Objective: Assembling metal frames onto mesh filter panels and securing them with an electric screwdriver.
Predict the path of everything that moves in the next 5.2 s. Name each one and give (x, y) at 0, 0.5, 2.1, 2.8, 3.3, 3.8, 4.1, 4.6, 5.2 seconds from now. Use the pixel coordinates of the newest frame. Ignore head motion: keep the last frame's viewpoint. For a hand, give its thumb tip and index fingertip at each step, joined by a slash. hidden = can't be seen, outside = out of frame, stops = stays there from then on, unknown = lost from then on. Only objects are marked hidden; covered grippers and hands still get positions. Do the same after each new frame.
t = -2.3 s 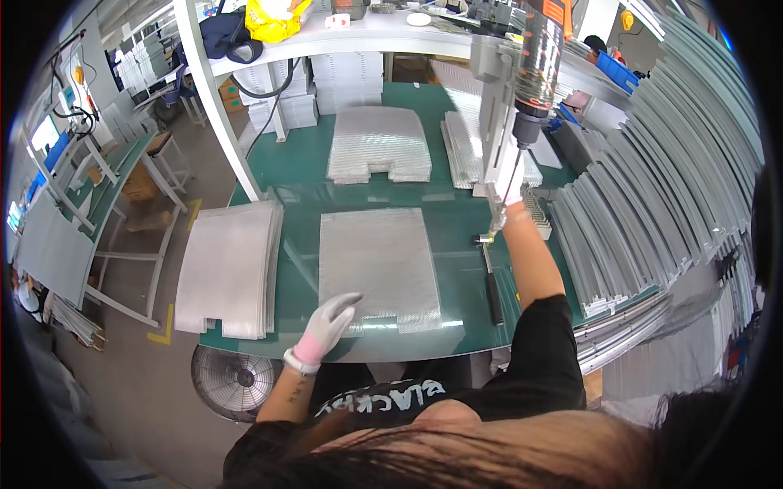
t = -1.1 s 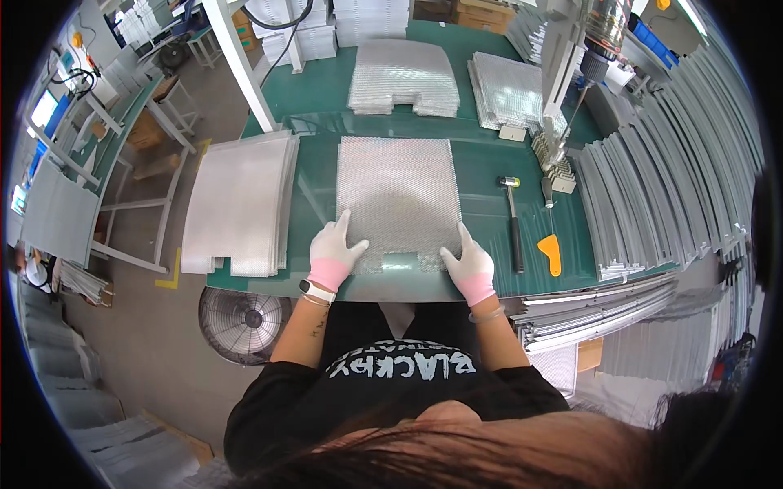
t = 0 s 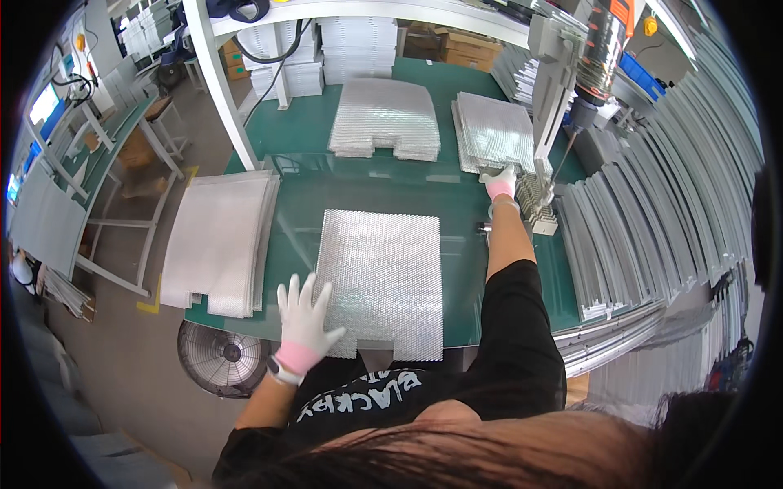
silver mesh filter panel: (382, 280) (380, 275) (380, 289) (390, 315) stops
olive-gray plastic latch: hidden (407, 355) (387, 363) (424, 378) stops
left hand: (343, 334)/(333, 294) (344, 348)/(355, 352) (372, 389)/(377, 392) (418, 360)/(430, 331) (417, 359)/(426, 331) (422, 352)/(425, 327) (418, 352)/(423, 326) (417, 358)/(422, 332) (415, 361)/(423, 334)
right hand: (485, 175)/(511, 167) (420, 348)/(419, 339) (397, 361)/(389, 361) (435, 357)/(429, 357) (435, 356)/(422, 356) stops

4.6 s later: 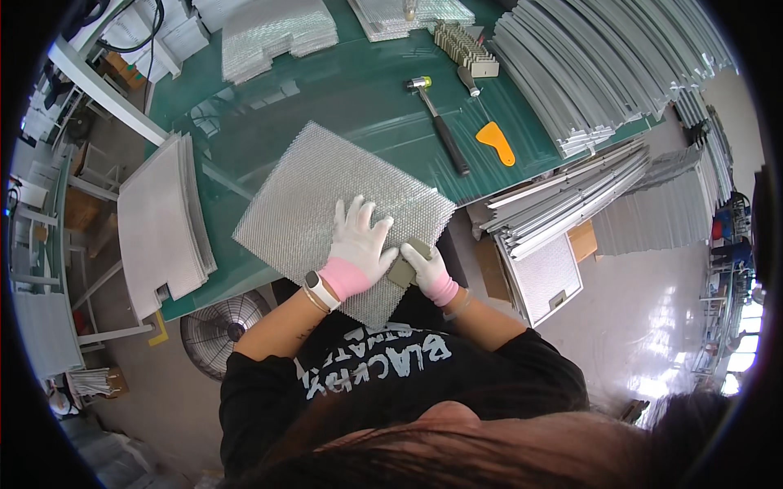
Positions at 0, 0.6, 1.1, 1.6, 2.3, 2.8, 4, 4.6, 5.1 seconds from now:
silver mesh filter panel: (340, 216) (342, 217) (334, 157) (332, 159) (332, 159) (335, 155) (332, 169) (342, 197) (337, 213)
olive-gray plastic latch: (407, 263) (407, 265) (376, 243) (346, 220) (346, 220) (356, 213) (359, 232) (383, 261) (386, 266)
bendable aluminum frame strip: hidden hidden hidden (401, 273) (475, 319) (431, 271) (452, 277) (449, 252) (449, 252)
left hand: (394, 250)/(387, 220) (393, 254)/(388, 220) (366, 221)/(372, 198) (395, 290)/(405, 262) (308, 298)/(302, 296) (350, 230)/(348, 200) (359, 247)/(351, 206) (361, 266)/(361, 235) (373, 254)/(376, 232)
right hand: (403, 245)/(400, 248) (408, 241)/(400, 243) (473, 233)/(471, 228) (362, 328)/(357, 324) (586, 160)/(571, 179) (408, 158)/(403, 161) (442, 208)/(456, 176) (383, 255)/(378, 249) (394, 254)/(387, 245)

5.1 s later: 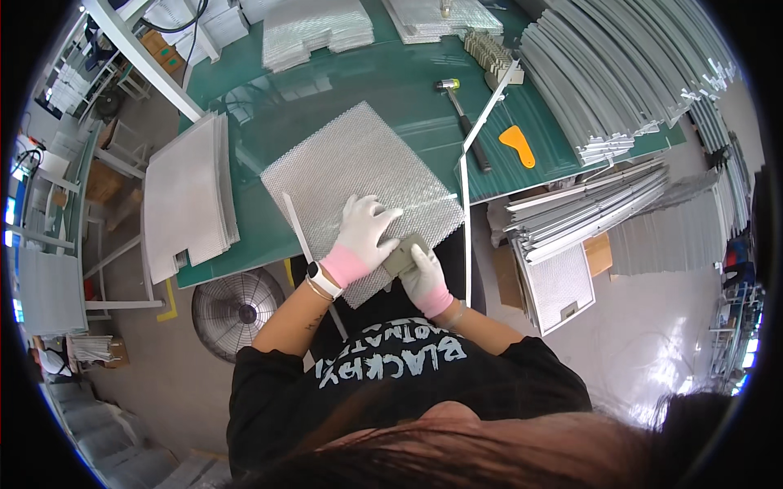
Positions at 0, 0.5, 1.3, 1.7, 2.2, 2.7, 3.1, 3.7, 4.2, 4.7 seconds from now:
silver mesh filter panel: (362, 199) (358, 206) (359, 205) (356, 204) (357, 180) (354, 162) (354, 162) (337, 118) stops
olive-gray plastic latch: (405, 254) (404, 261) (409, 259) (406, 261) (397, 231) (366, 220) (366, 220) (339, 171) (340, 165) (342, 162)
bendable aluminum frame strip: (467, 244) (467, 244) (467, 244) (467, 244) (467, 244) (464, 215) (439, 206) (438, 217) (436, 222) (433, 225)
left hand: (394, 241)/(398, 220) (398, 247)/(406, 220) (397, 248)/(404, 220) (395, 249)/(405, 220) (388, 215)/(398, 194) (416, 274)/(425, 268) (414, 233)/(427, 227) (400, 151)/(405, 150) (399, 141)/(402, 139) (403, 142)/(407, 141)
right hand: (413, 244)/(407, 236) (415, 242)/(416, 229) (412, 246)/(408, 241) (407, 248)/(404, 246) (380, 242)/(373, 246) (457, 237)/(467, 207) (450, 225)/(445, 197) (442, 220)/(440, 195) stops

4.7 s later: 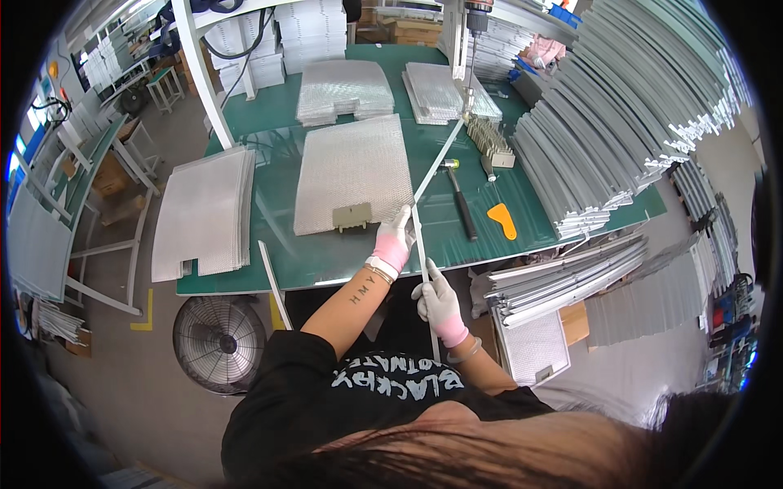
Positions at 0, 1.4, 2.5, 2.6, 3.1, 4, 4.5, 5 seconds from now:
silver mesh filter panel: (354, 174) (376, 174) (339, 36) (352, 28) (346, 161) (345, 192) (345, 188) (348, 207)
olive-gray plastic latch: (352, 216) (384, 248) (334, 162) (346, 163) (344, 237) (345, 245) (343, 237) (341, 233)
bendable aluminum frame strip: (426, 275) (454, 302) (420, 222) (418, 225) (431, 203) (425, 201) (425, 184) (404, 167)
left hand: (405, 209)/(408, 208) (319, 254)/(306, 231) (255, 166)/(251, 154) (268, 171)/(265, 163) (269, 216)/(261, 180) (258, 200)/(258, 174) (246, 178)/(242, 159) (255, 202)/(255, 189)
right hand: (427, 281)/(429, 257) (451, 239)/(449, 232) (428, 145)/(438, 154) (434, 151)/(439, 149) (432, 181)/(432, 159) (436, 172)/(430, 152) (436, 146)/(442, 154) (447, 169)/(444, 158)

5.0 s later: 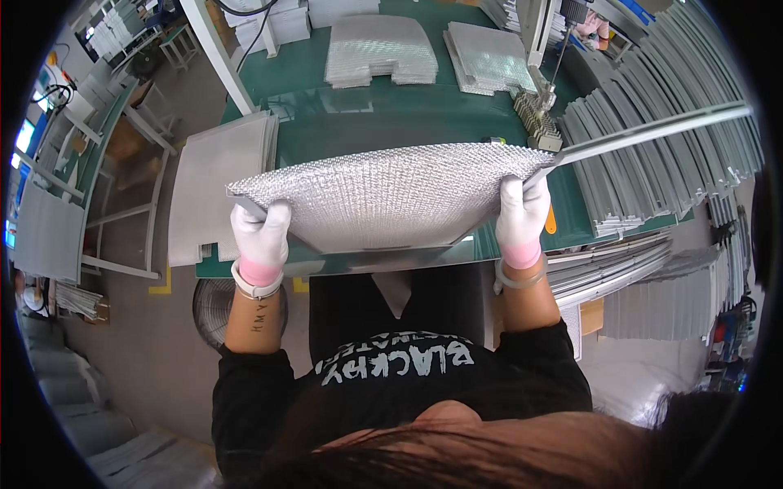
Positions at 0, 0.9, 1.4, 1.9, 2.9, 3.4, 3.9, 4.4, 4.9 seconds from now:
silver mesh filter panel: (390, 202) (411, 328) (406, 232) (395, 269) (381, 164) (376, 172) (372, 184) (369, 189) (370, 192)
olive-gray plastic latch: (387, 248) (396, 254) (387, 241) (374, 222) (377, 229) (373, 230) (366, 227) (371, 239) (373, 244)
bendable aluminum frame strip: (489, 220) (494, 277) (523, 192) (501, 224) (475, 186) (470, 189) (466, 197) (480, 190) (480, 194)
left hand: (282, 196)/(281, 181) (380, 291)/(390, 256) (289, 307)/(301, 276) (289, 315)/(307, 307) (346, 239)/(303, 217) (307, 229)/(295, 190) (265, 182)/(267, 166) stops
right hand: (507, 171)/(504, 157) (526, 346)/(517, 337) (507, 196)/(496, 198) (518, 252)/(505, 246) (492, 124)/(487, 112) (495, 130)/(490, 117) (493, 151)/(541, 119) (512, 140)/(497, 97) (492, 137)/(458, 92)

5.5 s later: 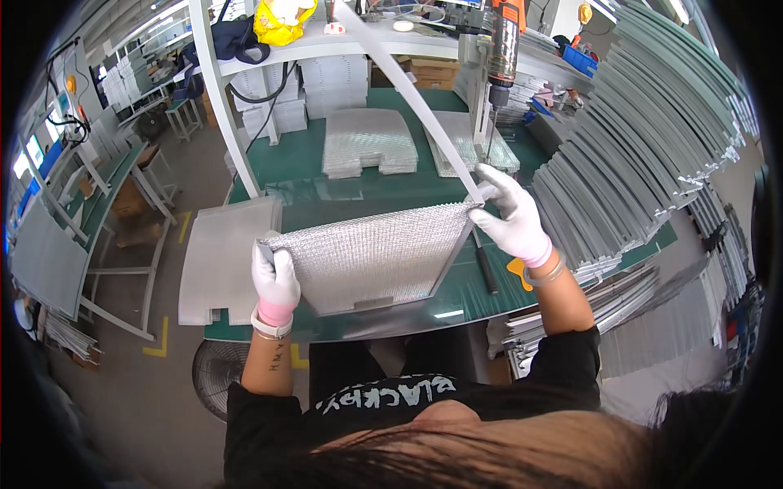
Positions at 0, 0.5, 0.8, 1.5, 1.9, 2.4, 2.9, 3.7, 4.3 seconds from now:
silver mesh filter panel: (372, 257) (369, 265) (370, 274) (355, 265) (351, 260) (347, 271) (349, 274) (354, 286) (366, 280)
olive-gray plastic latch: (373, 303) (374, 305) (374, 307) (358, 310) (358, 307) (358, 321) (360, 321) (367, 316) (372, 315)
bendable aluminum frame strip: (454, 254) (454, 262) (453, 265) (331, 222) (328, 215) (309, 226) (321, 230) (308, 245) (306, 241)
left hand: (279, 250)/(282, 238) (277, 257)/(279, 243) (292, 265)/(295, 264) (302, 239)/(254, 224) (277, 237)/(260, 220) (279, 240)/(263, 226) (290, 245)/(275, 229) (291, 258)/(271, 245) (288, 254)/(269, 241)
right hand: (471, 218)/(471, 171) (474, 226)/(453, 211) (457, 228)/(426, 214) (413, 226)/(368, 216) (405, 222)/(364, 210) (362, 229)/(318, 212) (358, 234)/(334, 225) (340, 250)/(337, 236) (313, 254)/(312, 237)

